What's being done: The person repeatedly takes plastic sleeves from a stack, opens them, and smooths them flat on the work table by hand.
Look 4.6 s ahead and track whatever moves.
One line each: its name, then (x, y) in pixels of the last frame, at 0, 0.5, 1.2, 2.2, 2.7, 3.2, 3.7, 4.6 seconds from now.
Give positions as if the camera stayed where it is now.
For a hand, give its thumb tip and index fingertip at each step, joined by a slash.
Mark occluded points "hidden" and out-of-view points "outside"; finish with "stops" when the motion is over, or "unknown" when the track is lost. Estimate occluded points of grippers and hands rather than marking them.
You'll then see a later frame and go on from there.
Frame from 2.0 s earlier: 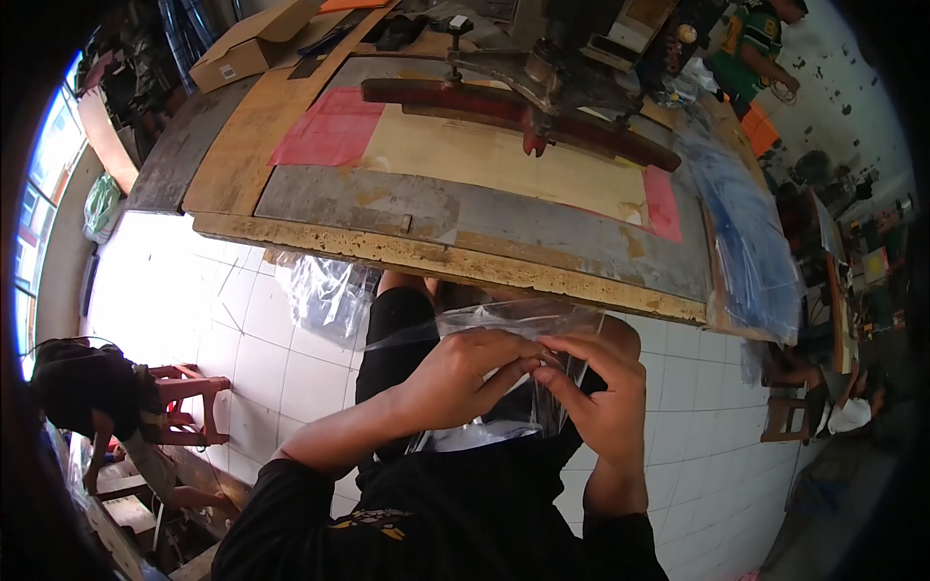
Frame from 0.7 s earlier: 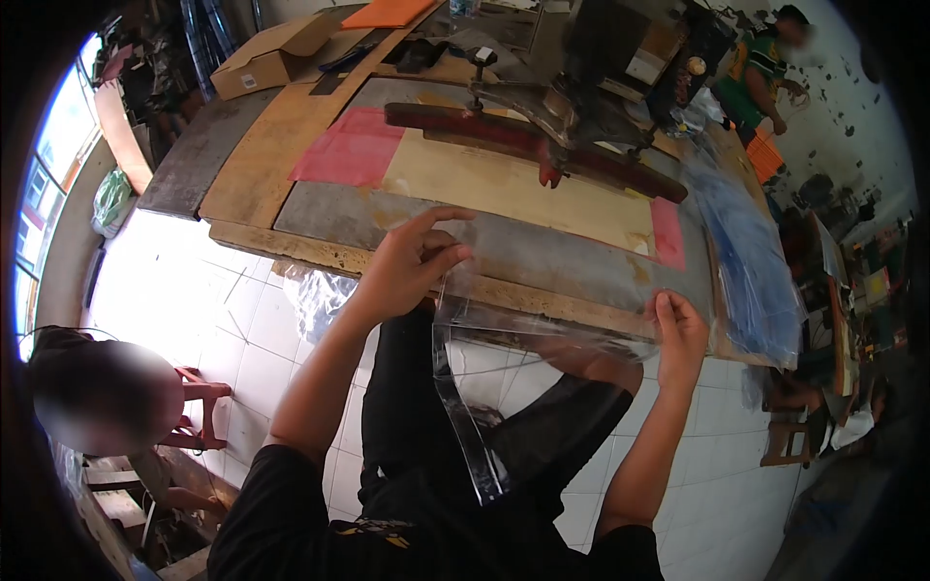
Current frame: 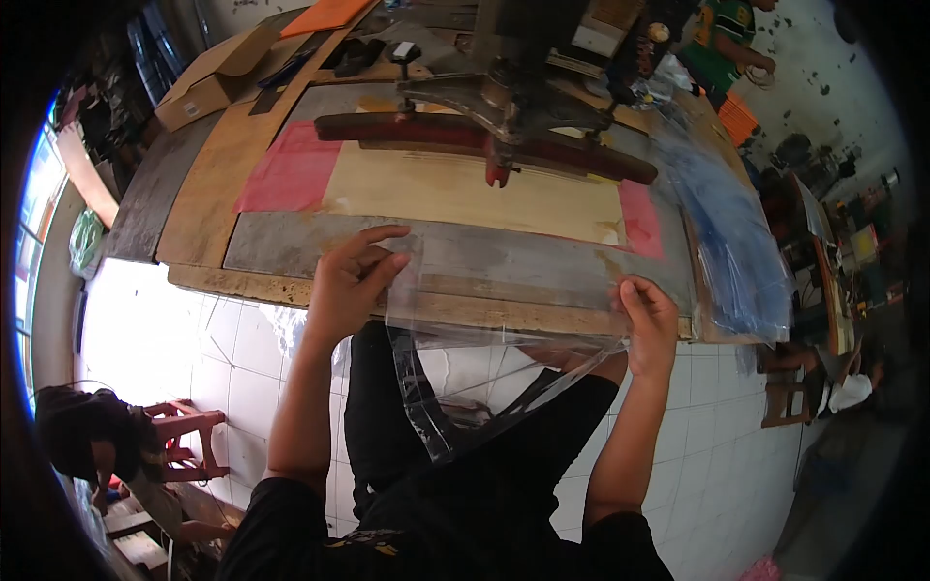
clear plastic sleeve: (497, 331) (489, 343) (477, 371) (476, 368) (481, 365) (483, 368) (478, 366) (487, 361)
left hand: (403, 258)/(403, 232) (384, 253)/(382, 224) (361, 255)/(361, 223) (347, 264)/(356, 246) (354, 265)/(362, 246) (356, 266)/(355, 229) (362, 271)/(362, 234) (373, 275)/(372, 245)
right hand: (624, 284)/(617, 280) (607, 298)/(606, 299) (597, 311)/(592, 289) (592, 318)/(587, 301) (610, 288)/(593, 289) (616, 286)/(606, 279) (627, 278)/(614, 275) (640, 276)/(626, 277)

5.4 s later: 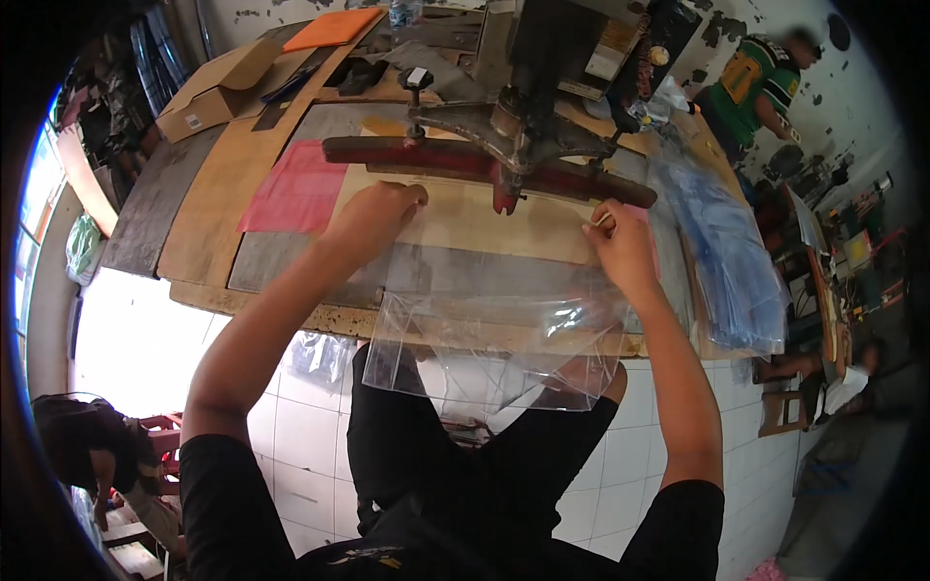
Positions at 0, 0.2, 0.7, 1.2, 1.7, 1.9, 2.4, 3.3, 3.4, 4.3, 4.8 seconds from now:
clear plastic sleeve: (497, 308) (498, 301) (500, 302) (504, 298) (506, 298) (499, 295) (497, 293) (502, 290) stops
left hand: (413, 208)/(415, 199) (402, 222)/(419, 208) (412, 245)/(420, 209) (423, 263)/(420, 203) (424, 252)/(418, 197) (424, 250)/(417, 196) (422, 254)/(414, 198) (420, 247)/(410, 195) (408, 244)/(405, 201) outside outside
right hand: (587, 228)/(592, 223) (585, 229)/(587, 224) (595, 246)/(587, 229) (592, 234)/(586, 217) (593, 229)/(587, 213) (592, 227)/(585, 210) (592, 226)/(584, 209) (595, 226)/(588, 214) (599, 228)/(592, 216) (649, 286)/(651, 274) (651, 285)/(651, 273)

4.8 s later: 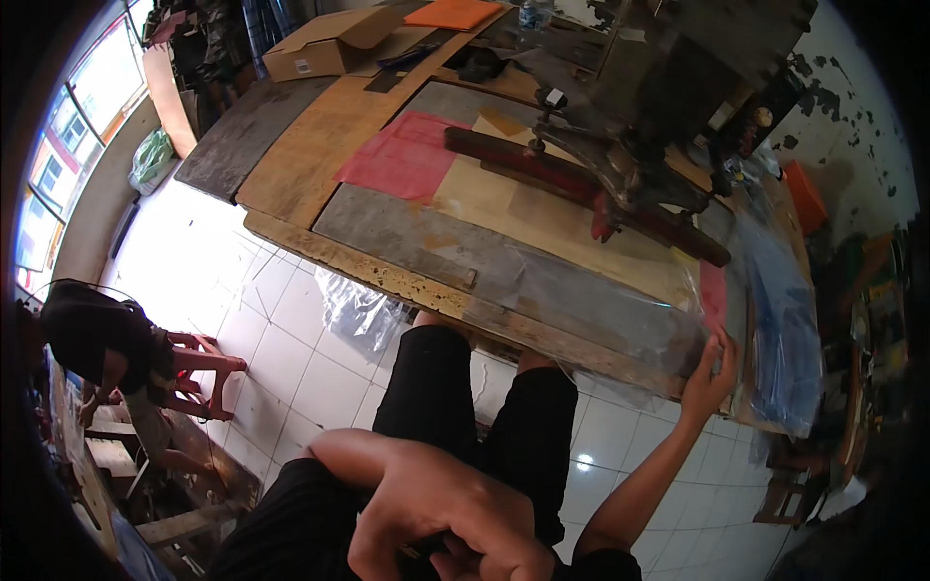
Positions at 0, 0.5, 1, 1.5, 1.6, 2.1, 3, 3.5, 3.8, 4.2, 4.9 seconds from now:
clear plastic sleeve: (589, 308) (589, 308) (589, 308) (589, 308) (589, 308) (589, 306) (585, 359) (563, 357) (562, 362) (560, 357) (554, 365)
left hand: outside outside (393, 477)/(441, 438) (441, 225)/(433, 219) (441, 227)/(433, 220) (441, 232)/(432, 225) (515, 280)/(513, 255) (490, 237)/(494, 219) (488, 234)/(492, 239) (489, 229)/(488, 245) (474, 269)/(467, 249)
right hand: (715, 337)/(717, 326) (715, 336)/(714, 327) (714, 336)/(715, 329) (712, 336)/(714, 329) (713, 336)/(712, 330) (721, 286)/(702, 289) (712, 347)/(710, 330) (689, 343)/(694, 326) (690, 340)/(697, 323) (688, 338)/(695, 321) (648, 384)/(675, 348)

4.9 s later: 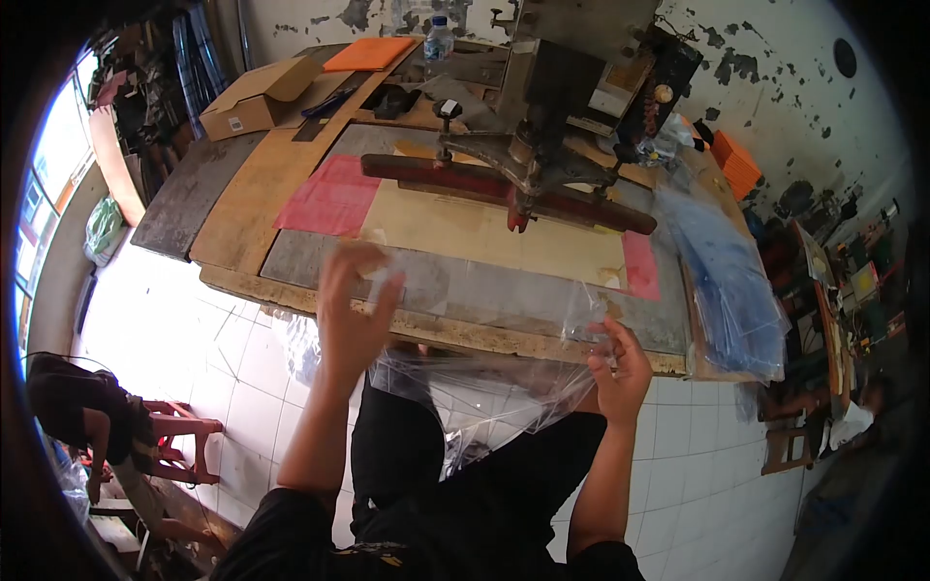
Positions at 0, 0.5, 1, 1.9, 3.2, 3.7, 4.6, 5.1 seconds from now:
clear plastic sleeve: (491, 356) (479, 390) (474, 398) (507, 400) (520, 369) (513, 383) (514, 367) (517, 366)
left hand: (396, 278)/(387, 262) (500, 406)/(504, 383) (499, 403)/(510, 388) (467, 407)/(461, 372) (426, 326)/(415, 313) (440, 314)/(438, 302) (439, 293)/(440, 269) (432, 289)/(435, 269)
right hand: (586, 356)/(605, 319) (511, 417)/(550, 365) (513, 416)/(520, 374) (554, 374)/(560, 365) (651, 333)/(650, 326) (622, 323)/(621, 321) (622, 309)/(615, 314) (622, 313)/(617, 316)

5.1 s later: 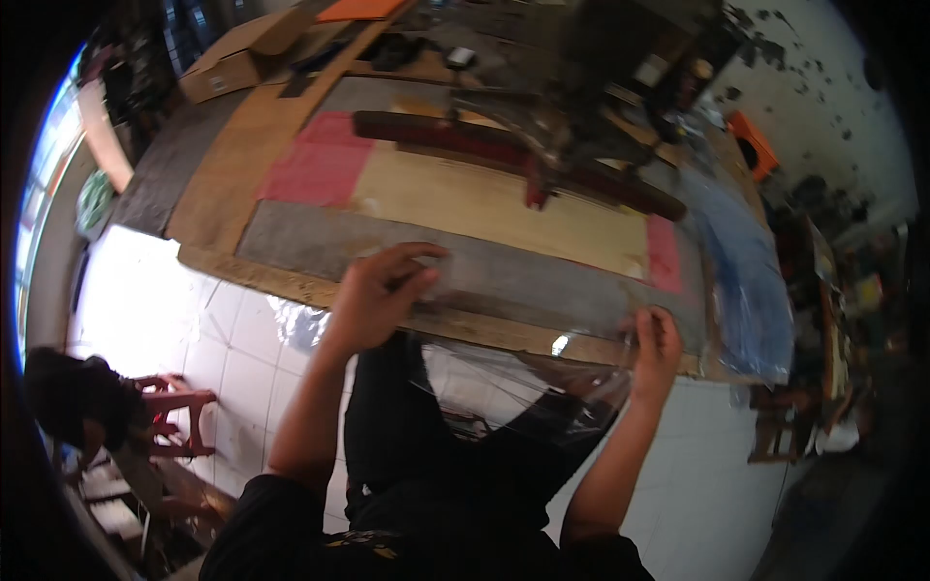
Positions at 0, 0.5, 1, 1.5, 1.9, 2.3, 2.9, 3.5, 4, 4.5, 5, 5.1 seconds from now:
clear plastic sleeve: (523, 356) (527, 347) (522, 374) (523, 353) (527, 377) (512, 312) (516, 278) (528, 271) (518, 273) (511, 273) stops
left hand: (432, 276)/(437, 251) (430, 264)/(430, 240) (416, 304)/(416, 304) (420, 317)/(412, 323) (393, 295)/(395, 296) (426, 195)/(415, 193) (432, 186)/(434, 179) (444, 180)/(443, 173) (438, 181)/(437, 174) stops
right hand: (644, 311)/(638, 312) (642, 314)/(637, 312) (636, 346)/(634, 341) (622, 366)/(624, 355) (659, 347)/(656, 343) (614, 245)/(620, 249) (613, 234)/(607, 223) (622, 231)/(612, 212) (622, 229)/(614, 214) (621, 233)/(616, 223) stops

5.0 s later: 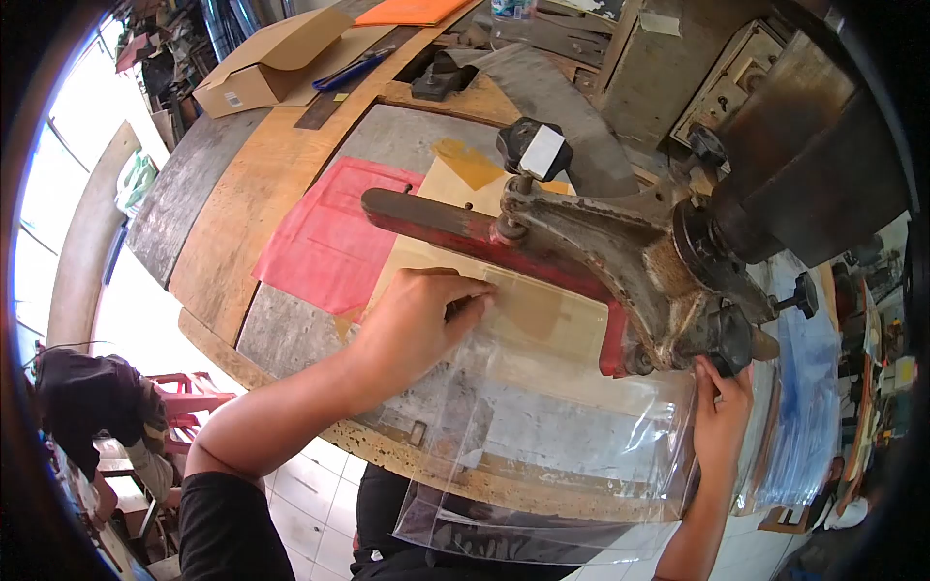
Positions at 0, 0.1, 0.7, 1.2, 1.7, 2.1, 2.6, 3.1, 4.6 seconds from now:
clear plastic sleeve: (559, 433) (558, 433) (564, 432) (575, 457) (585, 457) stops
left hand: (482, 307)/(486, 290) (482, 306)/(486, 289) (484, 303)/(488, 287) (424, 413)/(436, 383) (405, 415)/(406, 398) (392, 407)/(396, 401) stops
right hand: (703, 372)/(701, 358) (703, 372)/(701, 357) (706, 375)/(705, 355) (713, 453)/(715, 430) (729, 466)/(719, 451) (740, 468)/(724, 459) (741, 468)/(723, 461) stops

